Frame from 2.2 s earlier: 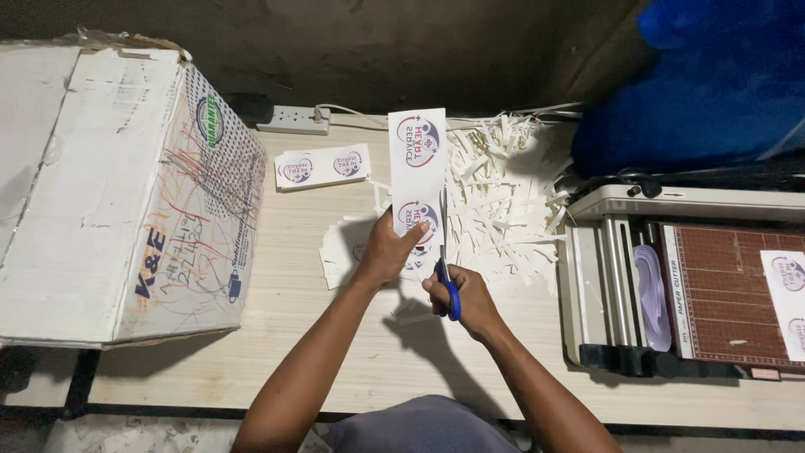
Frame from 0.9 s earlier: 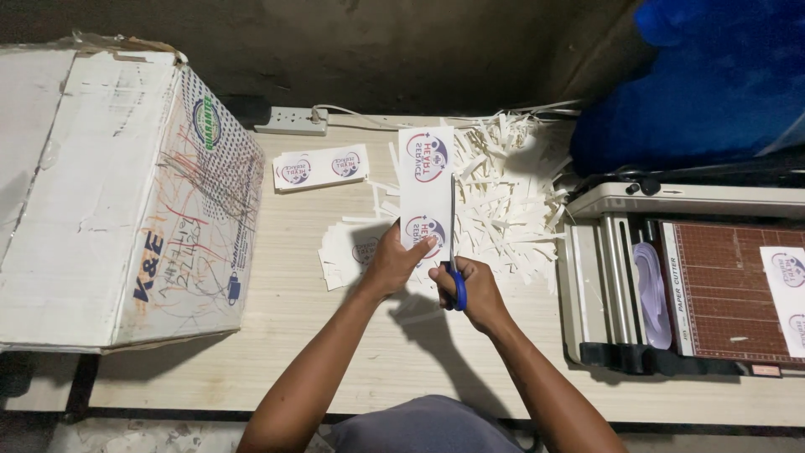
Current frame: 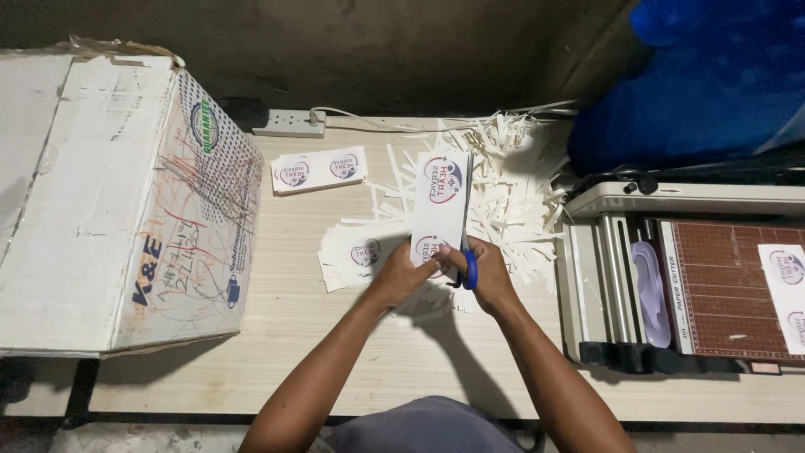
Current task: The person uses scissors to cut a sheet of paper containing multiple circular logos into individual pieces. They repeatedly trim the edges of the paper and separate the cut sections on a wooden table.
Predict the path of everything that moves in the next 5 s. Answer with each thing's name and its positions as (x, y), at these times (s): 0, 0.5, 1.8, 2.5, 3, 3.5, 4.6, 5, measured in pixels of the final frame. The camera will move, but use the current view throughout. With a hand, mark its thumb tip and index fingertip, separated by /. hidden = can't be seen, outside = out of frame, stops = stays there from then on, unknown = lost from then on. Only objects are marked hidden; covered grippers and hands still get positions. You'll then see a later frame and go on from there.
blue-handled scissors: (465, 239) (467, 238) (472, 269) (474, 270) (474, 272) (473, 270) (503, 236) (492, 228)
white paper strip with two logos: (439, 214) (440, 220) (320, 183) (316, 166) stops
white paper strip with two logos: (384, 252) (384, 252) (384, 252) (384, 252) (384, 252) (385, 248) (418, 226) (408, 220)
left hand: (438, 260)/(439, 247) (441, 264)/(439, 249) (294, 200)/(291, 196) (285, 188)/(269, 180) (360, 262)/(329, 241) (362, 263)/(333, 240) (370, 223)/(369, 219) (385, 258)/(383, 233)
right hand: (442, 248)/(439, 252) (446, 248)/(444, 250) (463, 289)/(480, 290) (474, 290)/(482, 287) (475, 292)/(481, 287) (475, 293)/(484, 292) (484, 242)/(486, 256) (466, 243)/(471, 243)

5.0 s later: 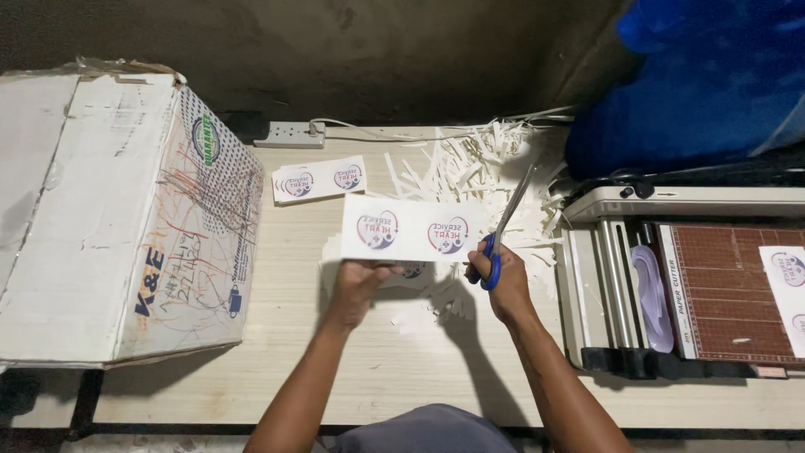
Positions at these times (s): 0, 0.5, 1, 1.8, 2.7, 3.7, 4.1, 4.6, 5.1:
blue-handled scissors: (497, 238) (456, 260) (434, 278) (438, 275) (456, 264) (444, 289) (438, 285) (438, 284) (442, 273)
white paper strip with two logos: (413, 232) (369, 233) (360, 221) (368, 223) (379, 225) (394, 188) (400, 189) (399, 188) (415, 188)
left hand: (389, 269)/(388, 244) (417, 240)/(415, 235) (415, 227)/(412, 224) (423, 233)/(420, 230) (429, 247)/(427, 240) (409, 227)/(398, 207) (414, 229)/(403, 208) (413, 229)/(402, 206) (421, 240)/(413, 215)
right hand: (470, 253)/(475, 253) (435, 280)/(437, 278) (416, 305)/(421, 308) (420, 296)/(430, 305) (435, 284)/(439, 288) (426, 316)/(432, 316) (423, 311)/(427, 314) (420, 307)/(430, 315) (424, 294)/(432, 302)

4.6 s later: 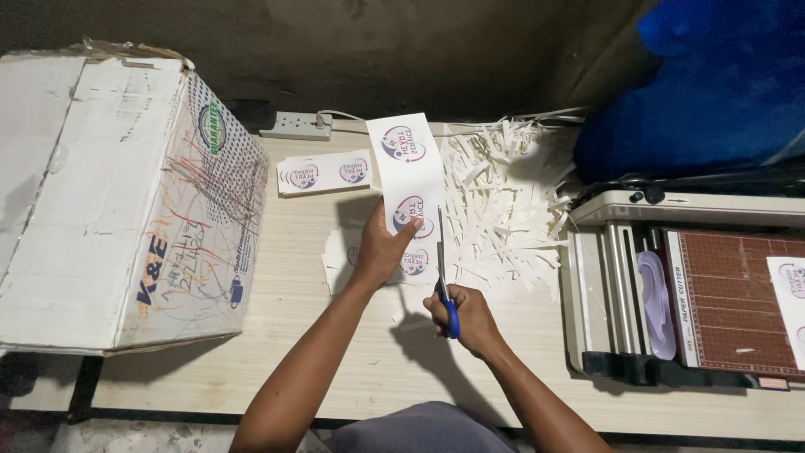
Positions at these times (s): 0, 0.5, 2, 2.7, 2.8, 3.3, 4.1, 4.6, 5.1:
blue-handled scissors: (443, 278) (448, 267) (459, 254) (467, 245) (473, 240) (476, 236) (529, 218) (497, 228) (448, 277)
white paper strip with two logos: (407, 180) (423, 180) (434, 203) (442, 210) (446, 216) (449, 220) (441, 258) (404, 234) (368, 207)
left hand: (421, 221)/(410, 198) (428, 233)/(421, 208) (438, 247)/(432, 222) (443, 257)/(439, 233) (446, 263)/(442, 236) (449, 266)/(447, 240) (409, 280)/(407, 244) (444, 258)/(443, 255) (417, 212)/(418, 208)
right hand: (424, 300)/(433, 309) (428, 287)/(437, 295) (437, 267)/(445, 281) (445, 255)/(446, 264) (451, 250)/(447, 253) (452, 245)/(448, 246) (500, 232)/(502, 232) (467, 243)/(473, 245) (428, 302)/(433, 303)

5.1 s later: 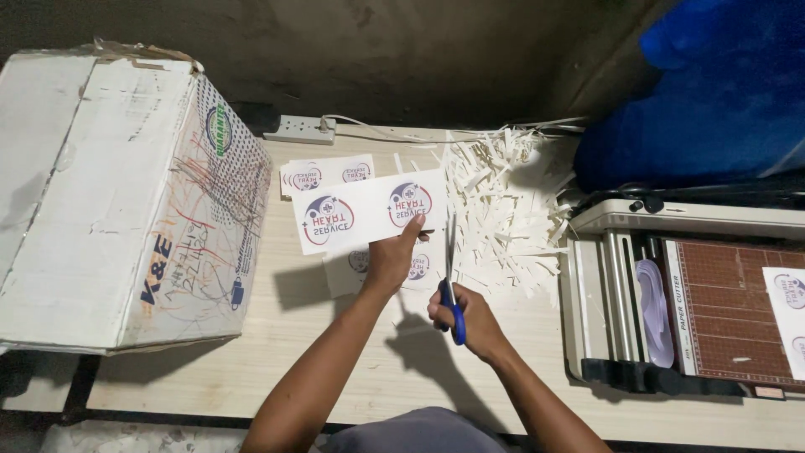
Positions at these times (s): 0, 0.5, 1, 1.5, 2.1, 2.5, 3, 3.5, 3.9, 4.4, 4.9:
blue-handled scissors: (449, 282) (446, 275) (447, 275) (458, 265) (487, 253) (489, 247) (449, 285) (444, 282) (443, 281) (448, 276) (450, 271)
white paper strip with two logos: (371, 211) (379, 214) (381, 214) (395, 224) (410, 217) (437, 220) (404, 182) (411, 179) (409, 178) (420, 186) (426, 189)
left hand: (420, 218)/(421, 214) (431, 221)/(430, 224) (435, 225)/(433, 229) (446, 239)/(442, 237) (438, 257)/(441, 245) (450, 250)/(439, 228) (413, 214)/(402, 190) (419, 213)/(410, 191) (420, 212)/(411, 188) (426, 219)/(418, 195) (431, 223)/(420, 195)
right hand: (430, 306)/(434, 308) (426, 298)/(431, 303) (427, 295)/(437, 305) (436, 284)/(443, 296) (464, 267)/(461, 266) (460, 265)/(465, 266) (432, 309)/(435, 312) (429, 308)/(431, 313) (427, 303)/(435, 314) (428, 296)/(437, 304) (430, 291)/(438, 300)

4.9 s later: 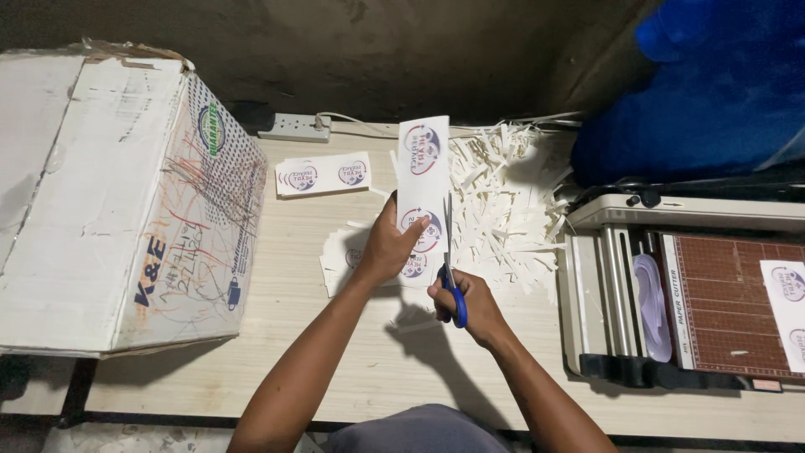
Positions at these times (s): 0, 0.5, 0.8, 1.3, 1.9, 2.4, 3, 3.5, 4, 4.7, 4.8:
blue-handled scissors: (448, 268) (449, 270) (448, 270) (448, 269) (457, 262) (460, 257) (459, 264) (461, 274) (497, 269) (481, 276) (481, 276)
white paper strip with two logos: (423, 185) (425, 186) (425, 186) (422, 186) (432, 202) (436, 213) (435, 231) (435, 256) (428, 298) (342, 194) (328, 179)
left hand: (428, 220)/(417, 191) (428, 220)/(419, 191) (429, 219)/(419, 190) (428, 220)/(419, 192) (435, 233)/(427, 204) (439, 245)/(434, 222) (438, 262)/(434, 243) (436, 285)/(437, 266) (407, 310)/(402, 287) (309, 210)/(306, 206) (297, 193)/(292, 189)
right hand: (428, 288)/(437, 297) (429, 290)/(436, 300) (429, 289)/(437, 300) (428, 289)/(437, 300) (434, 275)/(440, 286) (438, 268)/(437, 278) (434, 277)/(437, 287) (437, 284)/(440, 296) (473, 287)/(481, 288) (463, 291)/(476, 292) (469, 291)/(479, 294)

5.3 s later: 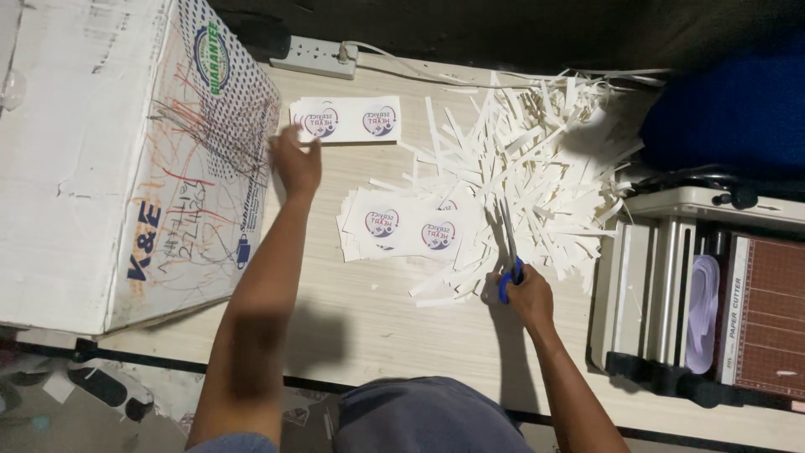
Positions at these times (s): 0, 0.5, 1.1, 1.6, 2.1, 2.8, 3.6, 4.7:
blue-handled scissors: (513, 258) (512, 260) (510, 259) (514, 258) (514, 260) (518, 258) (527, 246) (484, 276)
white paper strip with two logos: (410, 228) (410, 228) (421, 233) (413, 223) (392, 227) (405, 226) (439, 227) (384, 196)
left hand: (316, 140)/(299, 128) (389, 243)/(354, 222) (392, 234)/(380, 228) (380, 210)/(372, 210) (349, 221)/(337, 211) (366, 223)/(363, 220) (375, 229)/(373, 226) (448, 223)/(447, 215)
right hand: (493, 273)/(511, 282) (492, 276)/(510, 286) (500, 279)/(513, 280) (496, 275)/(514, 284) (495, 278)/(507, 285) (500, 275)/(508, 281) (494, 264)/(500, 267) (457, 303)/(463, 298)

